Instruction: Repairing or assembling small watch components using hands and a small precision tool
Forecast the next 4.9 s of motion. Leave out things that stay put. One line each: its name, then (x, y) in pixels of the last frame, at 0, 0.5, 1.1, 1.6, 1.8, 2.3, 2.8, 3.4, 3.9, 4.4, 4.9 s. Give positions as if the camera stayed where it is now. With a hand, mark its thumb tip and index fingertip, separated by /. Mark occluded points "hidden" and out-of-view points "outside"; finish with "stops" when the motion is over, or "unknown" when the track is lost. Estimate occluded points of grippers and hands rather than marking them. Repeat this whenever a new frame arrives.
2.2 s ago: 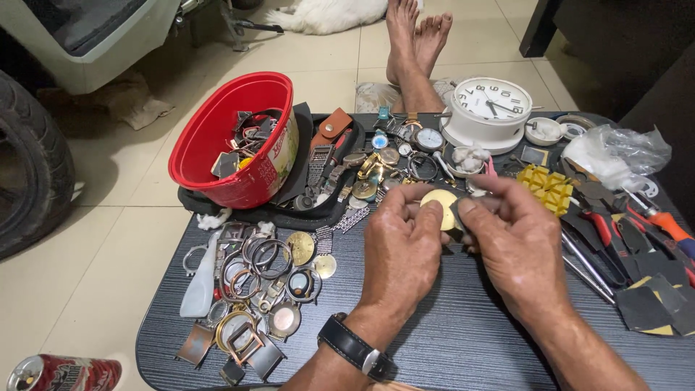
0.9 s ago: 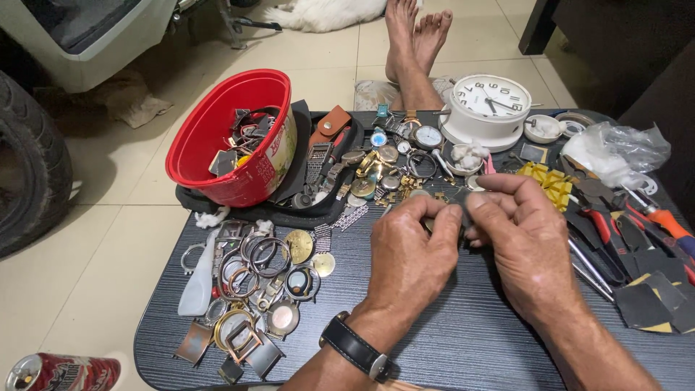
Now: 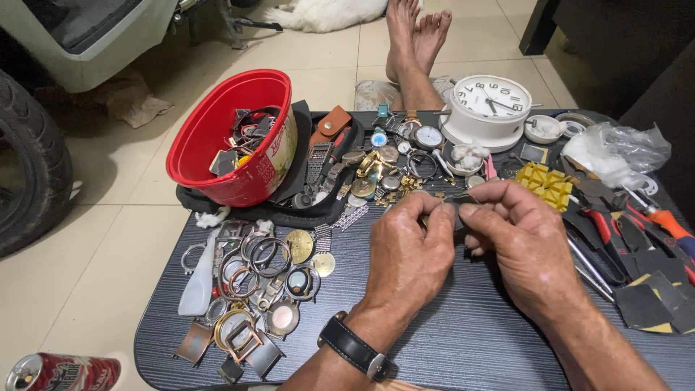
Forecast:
small dark sandpaper piece: (462, 206) (460, 212) (462, 213) (455, 226) (455, 226) (456, 209) (458, 216) (451, 222) (452, 217) (464, 213) (457, 215)
left hand: (447, 212)/(448, 224) (441, 211)/(447, 217) (436, 209)/(445, 201) (429, 206)/(436, 188) (428, 207)/(437, 191) (436, 214)/(451, 202) (441, 212)/(436, 188) (431, 206)/(429, 185) (429, 207)/(428, 184) (442, 213)/(440, 194) (436, 214)/(416, 177)
right hand: (470, 213)/(470, 202) (467, 218)/(455, 207) (474, 206)/(468, 201) (460, 220)/(462, 209) (459, 220)/(453, 205) (459, 219)/(460, 207) (462, 217)/(462, 192) (455, 222)/(465, 191) (456, 220)/(464, 191) (471, 212)/(483, 188) (465, 214)/(475, 191)

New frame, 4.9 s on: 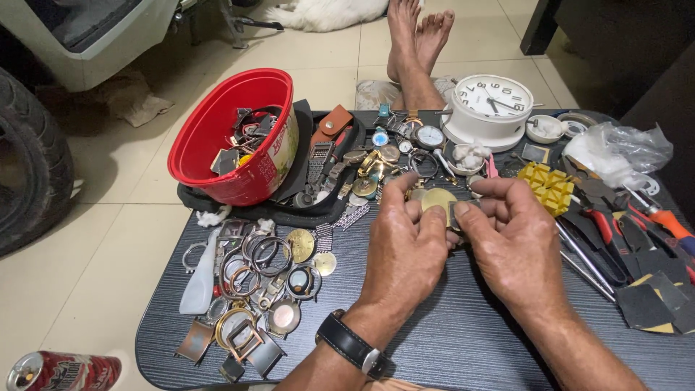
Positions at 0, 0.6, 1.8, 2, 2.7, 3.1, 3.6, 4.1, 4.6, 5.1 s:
round brass watch dial: (440, 207) (440, 209) (451, 212) (456, 218) (442, 212) (439, 207) (450, 214) (441, 203) (443, 202) (446, 208)
small dark sandpaper piece: (457, 215) (458, 209) (465, 207) (468, 206) (457, 214) (453, 217) (460, 201) (454, 209) (457, 205) (460, 203)
left hand: (437, 214)/(417, 177) (439, 215)/(436, 199) (443, 207)/(436, 206) (447, 212)/(437, 188) (439, 210)/(443, 203) (434, 206)/(434, 201) (443, 209)/(445, 210) (438, 205)/(440, 201) (436, 209)/(438, 188) (439, 211)/(445, 196)
right hand: (465, 214)/(476, 191) (464, 205)/(473, 188) (472, 207)/(481, 184) (477, 206)/(490, 182) (465, 210)/(477, 189) (460, 216)/(472, 197) (468, 199)/(479, 180) (461, 207)/(476, 179) (464, 205)/(479, 182) (469, 203)/(485, 179)

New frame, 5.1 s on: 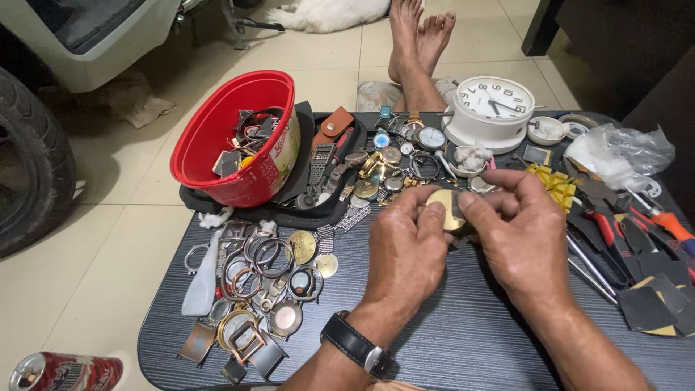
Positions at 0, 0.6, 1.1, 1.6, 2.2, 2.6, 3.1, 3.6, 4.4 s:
round brass watch dial: (445, 210) (446, 210) (460, 224) (460, 217) (448, 208) (448, 208) (448, 212) stops
small dark sandpaper piece: (459, 204) (460, 210) (461, 203) (466, 203) (457, 214) (457, 220) (459, 205) (453, 213) (454, 224)
left hand: (438, 212)/(445, 197) (438, 214)/(440, 193) (449, 216)/(456, 213) (450, 215)/(449, 207) (435, 207)/(441, 190) (432, 211)/(428, 178) (437, 212)/(430, 182) (430, 211)/(429, 185) (438, 211)/(436, 196)
right hand: (469, 204)/(485, 180) (468, 208)/(477, 185) (469, 203)/(484, 183) (477, 200)/(485, 187) (466, 214)/(475, 188) (466, 218)/(474, 188) (466, 200)/(474, 192) (460, 210)/(469, 189) (463, 217)/(472, 185)

